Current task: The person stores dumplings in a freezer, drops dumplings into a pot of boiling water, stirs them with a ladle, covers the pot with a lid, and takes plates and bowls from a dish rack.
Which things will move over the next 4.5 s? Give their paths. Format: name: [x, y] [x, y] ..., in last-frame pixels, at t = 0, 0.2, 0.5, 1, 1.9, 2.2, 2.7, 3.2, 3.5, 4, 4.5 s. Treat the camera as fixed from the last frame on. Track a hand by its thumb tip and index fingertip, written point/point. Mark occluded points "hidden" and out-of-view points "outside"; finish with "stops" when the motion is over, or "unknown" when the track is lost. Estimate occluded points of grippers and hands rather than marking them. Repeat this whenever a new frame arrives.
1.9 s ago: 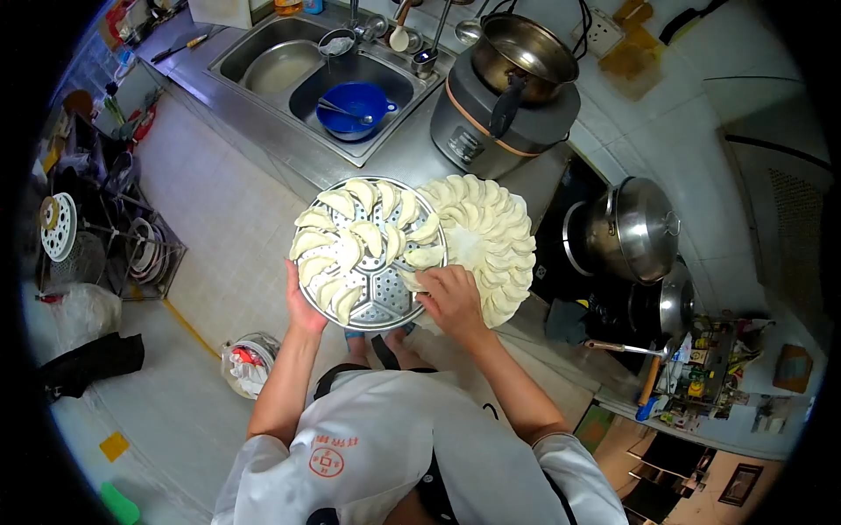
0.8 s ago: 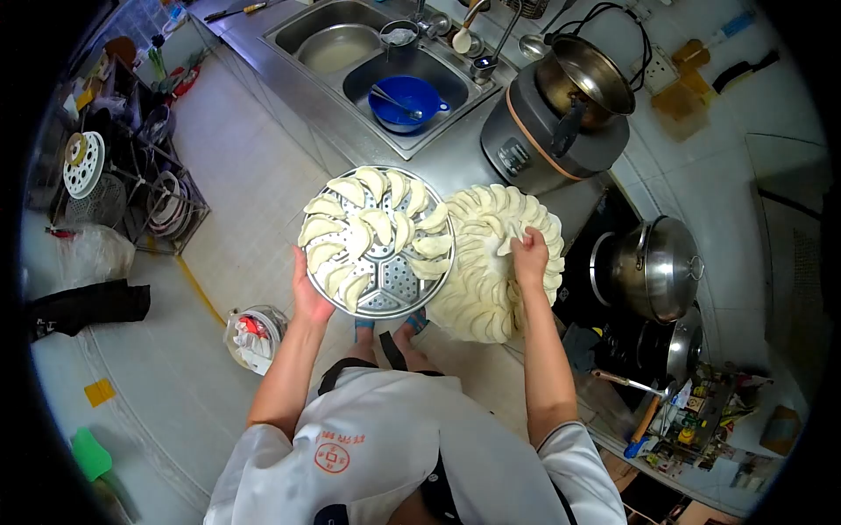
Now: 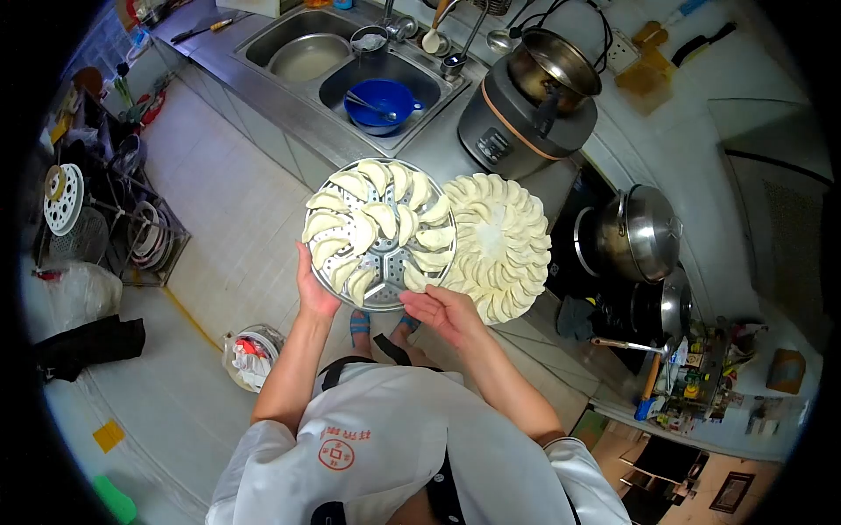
raw crescent dumpling: hidden hidden hidden hidden [392, 281] [368, 302] [372, 296] [374, 291] [376, 289] hidden hidden
raw crescent dumpling: hidden hidden hidden hidden hidden hidden hidden hidden [474, 205] [397, 244] [362, 256]
right hand: [430, 288]/[416, 291] [427, 286]/[413, 291] [431, 286]/[419, 300] [512, 236]/[514, 233] [413, 272]/[405, 265] [386, 307]/[379, 301] [380, 310]/[376, 307] [489, 209]/[487, 201] [474, 203]/[475, 200] [417, 235]/[417, 229] [376, 258]/[375, 251]

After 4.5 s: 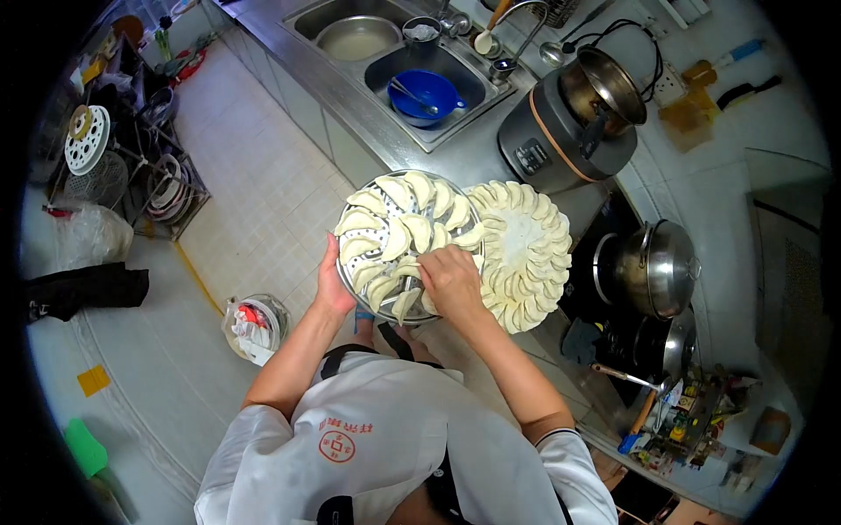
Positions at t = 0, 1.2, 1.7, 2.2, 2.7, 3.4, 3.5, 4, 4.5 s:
round perforated metal steamer tray: hidden [471, 391] [545, 513] outside outside [659, 523] [663, 515] [678, 477] [707, 466]
raw crescent dumpling: hidden [472, 438] outside outside outside outside [651, 522] [666, 484] [698, 476]
raw crescent dumpling: hidden [443, 439] outside outside outside outside [653, 519] [668, 482] [697, 475]
raw crescent dumpling: hidden [414, 427] outside outside outside [655, 522] [659, 514] [673, 478] [700, 470]
raw crescent dumpling: [409, 266] [446, 409] [531, 519] outside outside [658, 522] [662, 514] [675, 478] [704, 468]
right hand: [423, 270]/[423, 263] [490, 441]/[491, 421] outside outside outside outside outside [657, 519]/[655, 518] [690, 490]/[689, 488]

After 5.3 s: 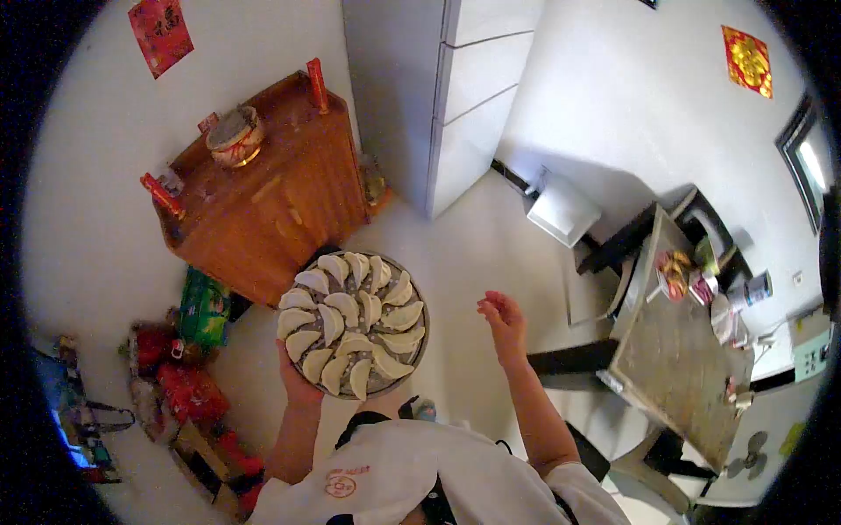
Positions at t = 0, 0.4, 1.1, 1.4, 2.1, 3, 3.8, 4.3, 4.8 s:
round perforated metal steamer tray: [353, 324] [376, 275] [402, 221] [398, 212] [402, 204] [402, 135] [407, 102] [392, 108] [366, 97]
raw crescent dumpling: [402, 341] [420, 285] [440, 224] [437, 219] [445, 219] [445, 143] [456, 101] [436, 112] [393, 103]
raw crescent dumpling: [389, 364] [413, 306] [442, 239] [436, 232] [436, 230] [440, 152] [452, 110] [431, 125] [388, 114]
raw crescent dumpling: [359, 378] [389, 321] [426, 250] [418, 241] [411, 235] [419, 155] [433, 118] [408, 132] [370, 118]
raw crescent dumpling: [353, 344] [379, 293] [410, 234] [405, 225] [404, 217] [406, 144] [420, 110] [395, 118] [362, 102]
white freezer door: [470, 147] [470, 147] [464, 139] [472, 133] [456, 154] [482, 87] stops
right hand: [489, 302]/[489, 293] [511, 202]/[508, 186] [433, 174]/[430, 167] [449, 189]/[445, 181] [535, 171]/[541, 161] [461, 145]/[456, 156] [470, 107]/[462, 113] [447, 103]/[439, 113] [410, 95]/[399, 101]

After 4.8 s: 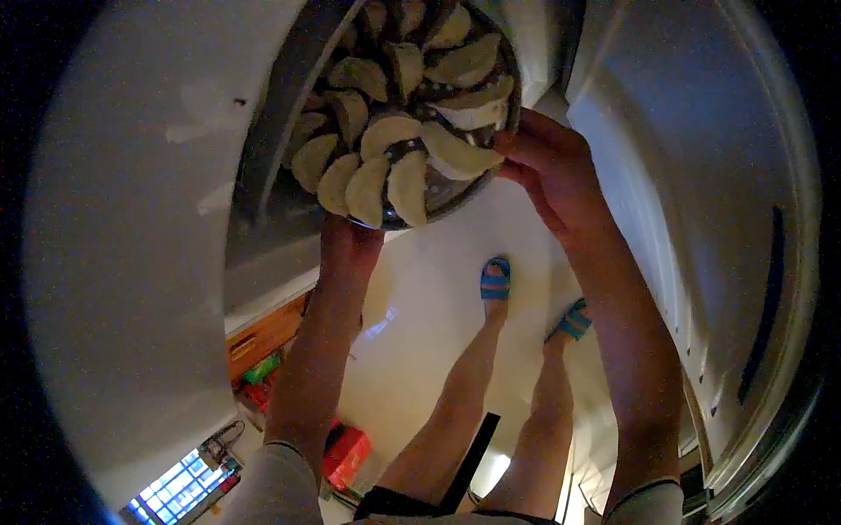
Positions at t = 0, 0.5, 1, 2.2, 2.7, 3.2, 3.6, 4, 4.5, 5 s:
round perforated metal steamer tray: [401, 105] [361, 32] outside [365, 32] [361, 36] [345, 27] [347, 35] [336, 39] [330, 36] [300, 49]
raw crescent dumpling: [473, 108] [415, 26] outside [411, 13] [403, 17] outside outside outside outside outside
raw crescent dumpling: [457, 154] [397, 71] [381, 22] [404, 56] [396, 57] [374, 42] [375, 33] [371, 31] [365, 21] [341, 27]
raw crescent dumpling: [407, 188] [345, 108] [322, 59] [361, 94] [357, 93] [337, 81] [345, 75] [348, 76] [344, 62] [318, 77]
raw crescent dumpling: [389, 133] [329, 57] [311, 9] [342, 50] [337, 53] [317, 44] [320, 47] [316, 50] [316, 41] [285, 55]
left hand: [336, 184]/[353, 168] [310, 182]/[340, 176] [288, 170]/[308, 156] [305, 208]/[329, 200] [319, 205]/[332, 203] [309, 210]/[322, 193] [310, 217]/[322, 201] [313, 226]/[322, 213] [316, 201]/[330, 196] [297, 194]/[272, 170]
right hand: [502, 135]/[485, 118] [436, 44]/[426, 32] outside [452, 30]/[443, 28] [434, 46]/[431, 43] [412, 21]/[412, 23] outside/[418, 2] outside [404, 31]/[403, 28] [375, 14]/[390, 3]

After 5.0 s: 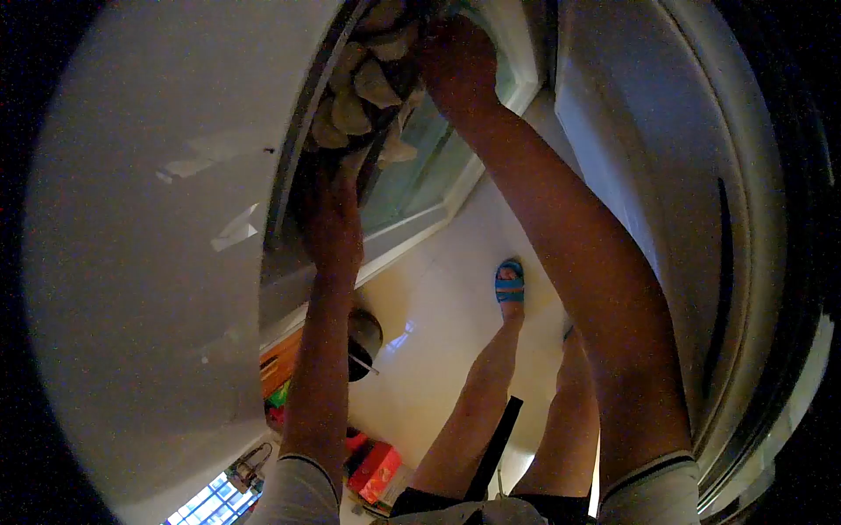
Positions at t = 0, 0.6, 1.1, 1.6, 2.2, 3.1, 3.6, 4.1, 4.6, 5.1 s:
round perforated metal steamer tray: [359, 59] [361, 63] [364, 76] [356, 76] [366, 101] [353, 115] [367, 122] [408, 155] [474, 219] [520, 206]
raw crescent dumpling: [381, 14] hidden hidden hidden hidden hidden hidden [457, 154] [539, 226] [620, 234]
raw crescent dumpling: [393, 43] [390, 39] [393, 66] [375, 64] hidden hidden [393, 135] [451, 194] [535, 269] [604, 284]
raw crescent dumpling: [374, 83] [376, 80] [366, 107] hidden hidden hidden [356, 175] [412, 224] [495, 298] [552, 316]
raw crescent dumpling: [346, 63] [346, 59] hidden hidden hidden hidden hidden [403, 183] [479, 254] [534, 253]
left hand: [353, 181]/[328, 162] [355, 177]/[335, 157] [347, 198]/[328, 177] [374, 214]/[344, 190] [391, 217]/[357, 193] [392, 211]/[360, 178] [388, 231]/[365, 216] [386, 255]/[388, 237] [324, 248]/[332, 238] [286, 170]/[299, 148]
right hand: [421, 34]/[430, 25] [406, 34]/[427, 20] [393, 75]/[426, 51] [403, 65]/[409, 57] [405, 69]/[406, 65] [381, 97]/[378, 96] [422, 149]/[432, 143] [478, 206]/[483, 187] [559, 280]/[554, 258] [633, 300]/[628, 275]

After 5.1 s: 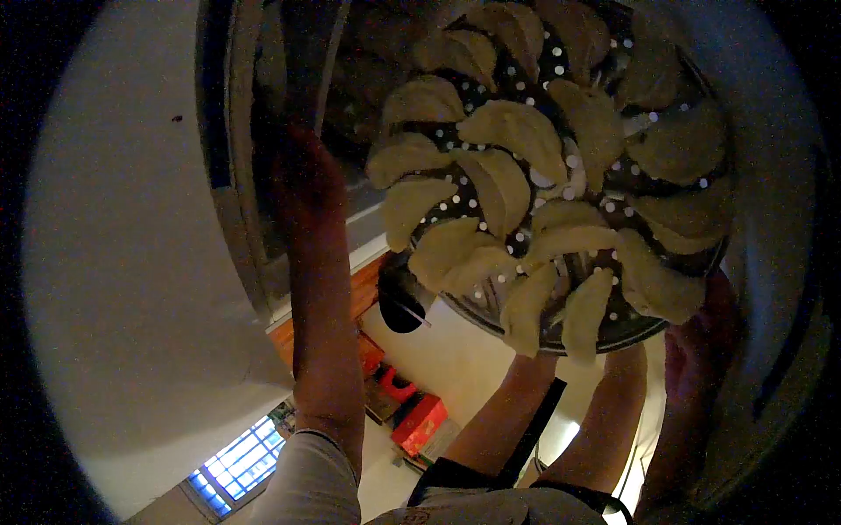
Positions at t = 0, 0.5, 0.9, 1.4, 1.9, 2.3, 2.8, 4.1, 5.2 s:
round perforated metal steamer tray: [549, 168] [537, 166] [517, 111] [440, 93] [343, 55] [329, 47] [351, 55] [351, 55] hidden
raw crescent dumpling: [683, 214] [680, 227] [691, 141] [573, 78] [384, 11] hidden hidden hidden hidden
raw crescent dumpling: [656, 282] [650, 294] [663, 229] [556, 164] [389, 60] hidden hidden hidden hidden
raw crescent dumpling: [586, 315] [565, 326] [569, 278] [471, 227] [353, 118] [321, 82] [341, 85] [341, 85] hidden
raw crescent dumpling: [568, 231] [553, 231] [538, 167] [426, 126] [315, 69] hidden hidden hidden hidden
green and white sausage package: hidden hidden hidden [388, 263] [482, 222] [497, 251] [490, 253] [483, 264] [525, 195]
translucent freezer drawer: [414, 143] [414, 143] [414, 143] [414, 143] [414, 143] [414, 143] [414, 143] [525, 42] [597, 38]
left hand: [275, 152]/[285, 127] [338, 239]/[351, 213] [319, 184]/[333, 159] [369, 259]/[386, 234] [441, 267]/[448, 257] [454, 287]/[460, 277] [438, 298]/[446, 289] [415, 312]/[430, 311] [470, 266]/[479, 255]
right hand: [689, 313]/[688, 273] [680, 312]/[682, 265] [694, 273]/[692, 218] [611, 242]/[604, 163] [417, 76]/[421, 48] [384, 29]/[380, 27] [480, 85]/[484, 89] [526, 45]/[509, 53] [606, 70]/[590, 90]

